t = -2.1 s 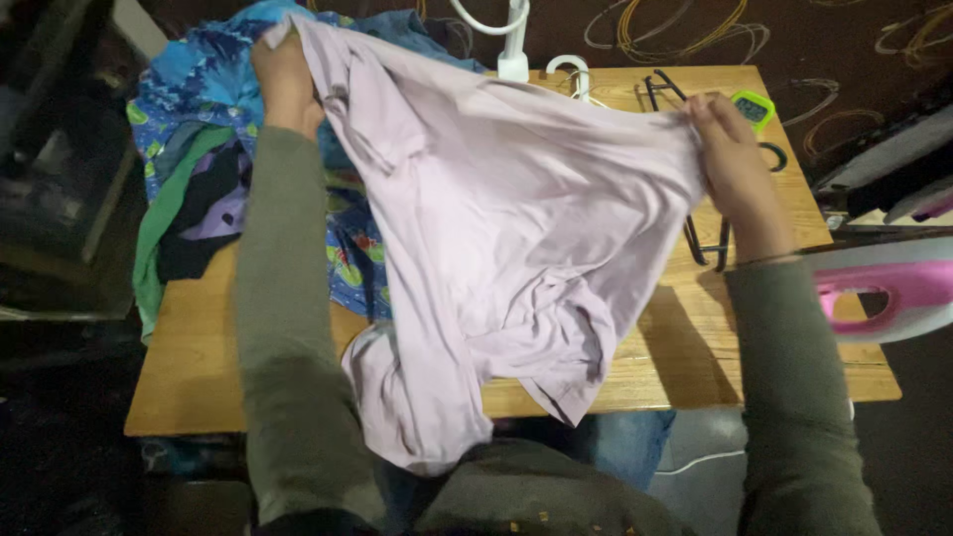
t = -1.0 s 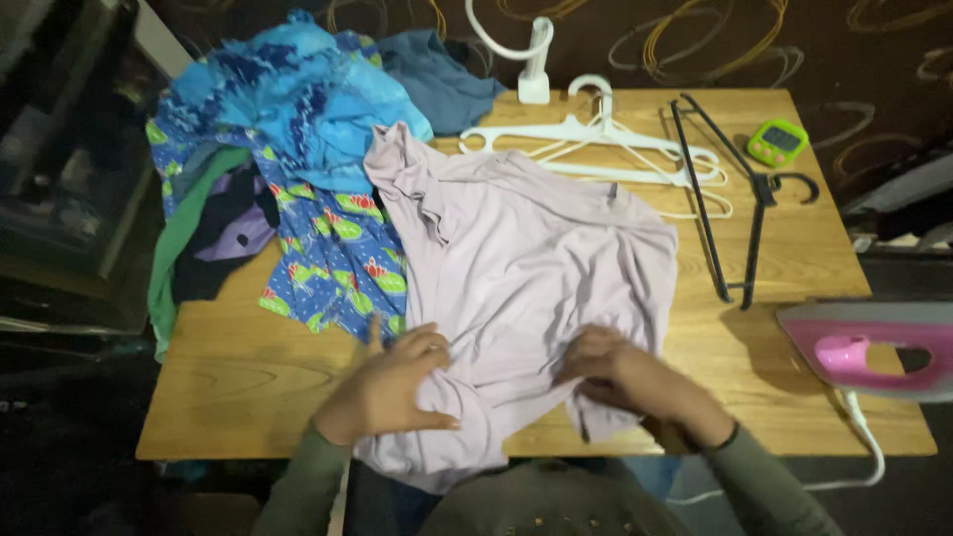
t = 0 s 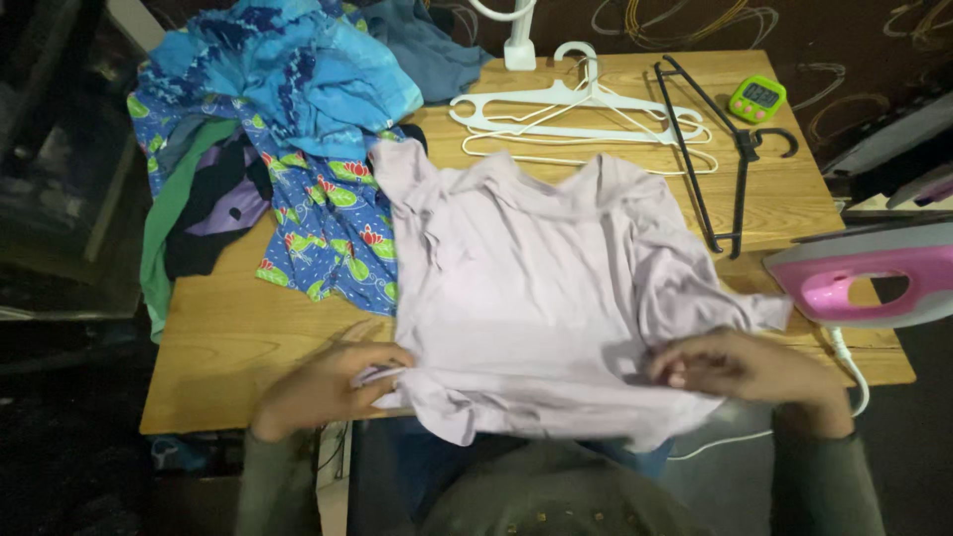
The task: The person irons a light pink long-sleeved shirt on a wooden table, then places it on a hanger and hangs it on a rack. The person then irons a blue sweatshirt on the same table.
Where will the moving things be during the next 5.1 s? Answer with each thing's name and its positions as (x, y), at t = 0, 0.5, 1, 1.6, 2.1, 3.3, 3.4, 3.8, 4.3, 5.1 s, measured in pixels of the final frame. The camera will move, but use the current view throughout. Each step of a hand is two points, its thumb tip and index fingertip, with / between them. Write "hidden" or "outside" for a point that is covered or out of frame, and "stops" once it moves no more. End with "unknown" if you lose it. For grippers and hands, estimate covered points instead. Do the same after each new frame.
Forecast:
light pink long-sleeved shirt: (536, 298) (550, 289) (553, 235) (552, 214) (565, 223) (553, 186) stops
pink and white iron: (871, 278) (871, 278) (871, 278) (871, 278) (871, 278) (717, 222) (627, 256) (554, 293) (557, 272) (572, 218)
left hand: (396, 388)/(404, 371) (498, 193)/(492, 178) (477, 120)/(476, 107) (534, 207)/(526, 163) (519, 200)/(513, 158) (505, 191)/(512, 165) (496, 186)/(511, 162) (492, 180)/(507, 157) stops
right hand: (676, 380)/(658, 371) (633, 187)/(635, 181) (647, 124)/(656, 116) (560, 205)/(557, 165) (596, 236)/(599, 184) (735, 259)/(780, 193) (656, 288)/(653, 233) (546, 318)/(514, 274) (548, 281)/(520, 240) (551, 201)/(559, 156)

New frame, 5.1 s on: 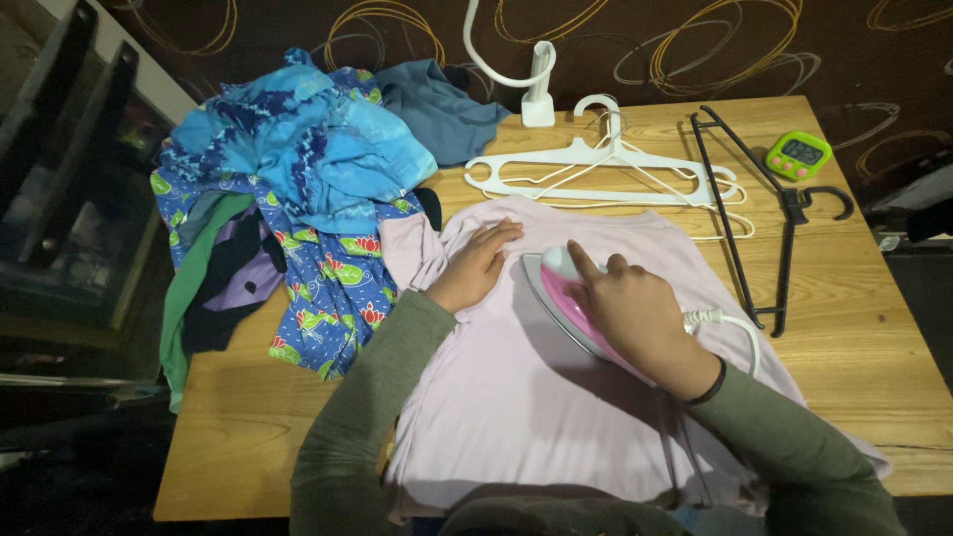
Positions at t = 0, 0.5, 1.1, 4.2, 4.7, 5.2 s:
left hand: (502, 256)/(519, 236) (503, 257)/(519, 236) (503, 257)/(519, 239) (517, 269)/(526, 239) stops
right hand: (567, 292)/(574, 243) (567, 290)/(574, 243) (579, 289)/(563, 259) unknown

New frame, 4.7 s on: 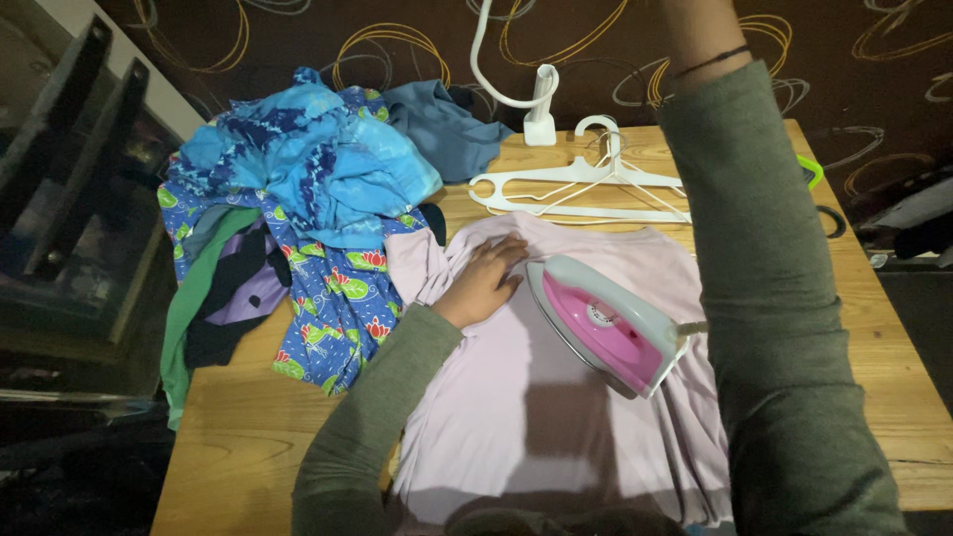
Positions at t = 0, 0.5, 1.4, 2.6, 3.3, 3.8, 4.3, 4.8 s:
pink and white iron: (606, 325) (606, 325) (624, 346) (678, 343) (705, 346) (722, 321) (740, 367) (745, 329)
black plastic hanger: (834, 222) (834, 222) (834, 222) (834, 222) (834, 222) (748, 216) (752, 226) (749, 217)

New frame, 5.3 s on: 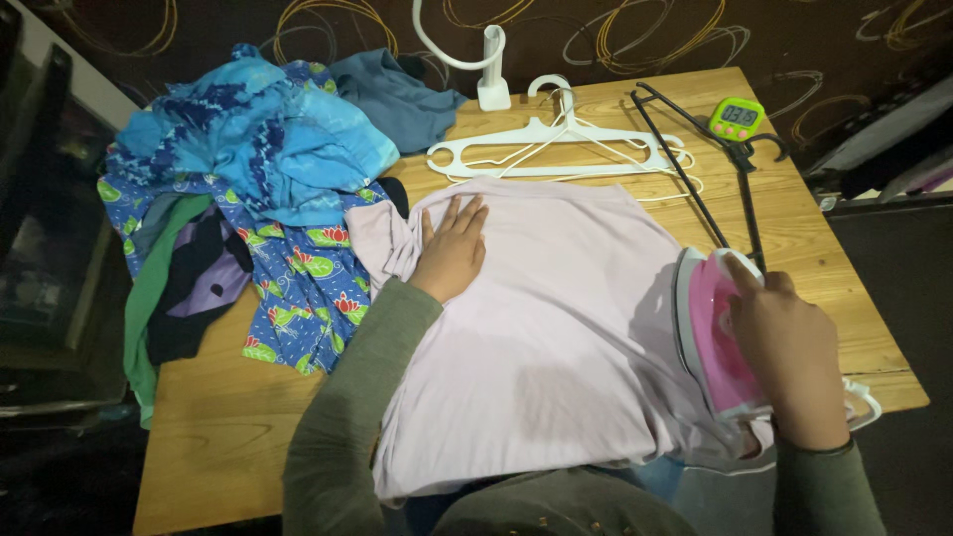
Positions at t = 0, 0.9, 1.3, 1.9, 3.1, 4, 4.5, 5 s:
light pink long-sleeved shirt: (543, 328) (543, 328) (543, 328) (543, 328) (550, 346) (564, 387) (582, 384) (604, 354)
pink and white iron: (725, 331) (573, 314) (574, 326) (699, 278) (898, 302) (883, 300) stops
left hand: (480, 243)/(484, 210) (481, 240)/(480, 208) (478, 241)/(479, 209) (485, 246)/(477, 208) (386, 172)/(410, 163) (552, 311)/(560, 278) (538, 318)/(524, 282) (520, 331)/(534, 299)
right hand: (731, 302)/(730, 257) (569, 298)/(550, 262) (570, 301)/(540, 265) (706, 258)/(731, 207) (899, 322)/(952, 327) (585, 320)/(584, 269) (681, 295)/(682, 266) (759, 209)/(750, 199)

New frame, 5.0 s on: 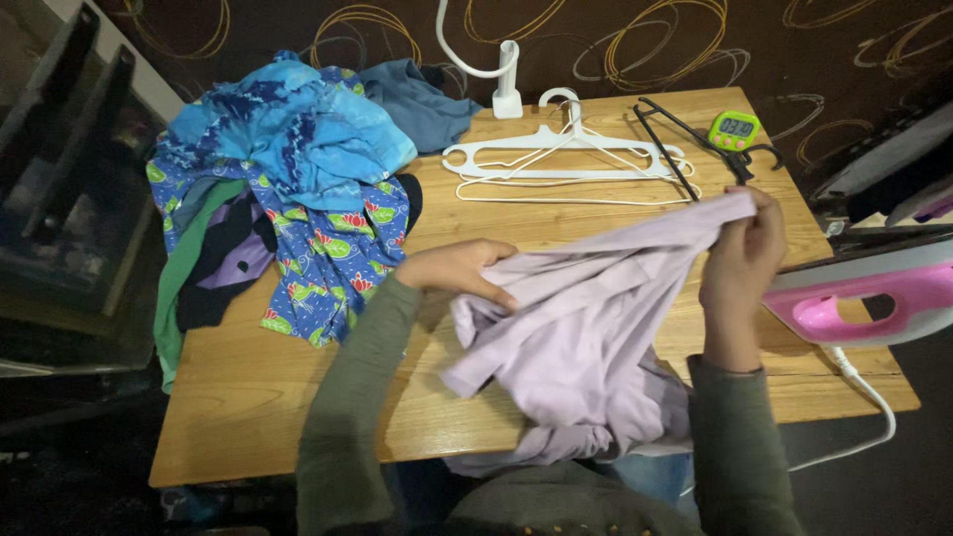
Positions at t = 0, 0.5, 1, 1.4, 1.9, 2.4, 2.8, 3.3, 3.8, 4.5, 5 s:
light pink long-sleeved shirt: (588, 328) (581, 309) (572, 347) (527, 346) (542, 329) (518, 321) (528, 320) (528, 305) stops
thin white wire hanger: (575, 167) (575, 167) (575, 167) (575, 167) (575, 167) (575, 167) (575, 167) (575, 167) (579, 160) (584, 133) (628, 64)
black plastic hanger: (704, 164) (704, 164) (704, 164) (704, 164) (704, 164) (704, 164) (704, 164) (704, 164) (704, 164) (688, 108) (624, 89)
left hand: (513, 303)/(529, 279) (504, 265)/(510, 237) (481, 378)/(508, 332) (380, 347)/(406, 317) (359, 238)/(365, 231) (400, 212)/(404, 200) (473, 220)/(473, 196) (504, 232)/(505, 222) (494, 225)/(495, 215) (480, 228)/(482, 217) (478, 228)/(480, 218)
right hand: (736, 204)/(729, 194) (680, 204)/(695, 184) (640, 233)/(670, 206) (709, 208)/(698, 215) (698, 229)/(692, 199) (614, 197)/(620, 193) (589, 217)/(585, 194) (542, 246)/(536, 224) (583, 155)/(587, 135) (611, 111)/(611, 101) (639, 85)/(634, 72)

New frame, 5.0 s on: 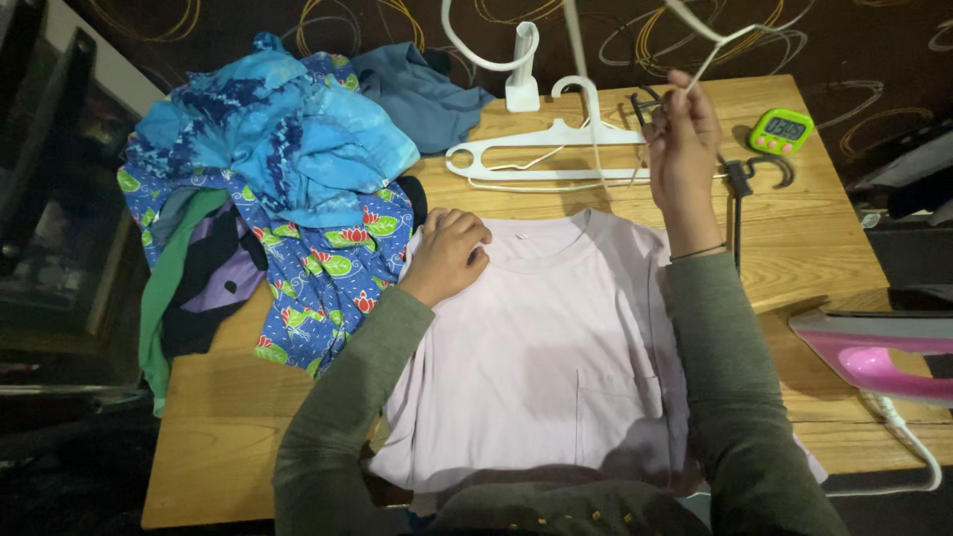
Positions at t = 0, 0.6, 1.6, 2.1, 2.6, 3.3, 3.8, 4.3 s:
thin white wire hanger: (663, 67) (633, 158) (612, 195) (605, 178) (604, 180) (612, 170) (617, 156) (617, 156)
left hand: (482, 254)/(484, 244) (453, 242)/(458, 223) (456, 231)/(458, 221) (452, 229)/(457, 221) (453, 228)/(458, 220) stops
right hand: (675, 95)/(670, 78) (662, 142)/(662, 128) (643, 165)/(637, 152) (634, 150)/(625, 129) (633, 153)/(623, 130) (645, 139)/(628, 115) (647, 129)/(637, 112) (652, 144)/(633, 122)

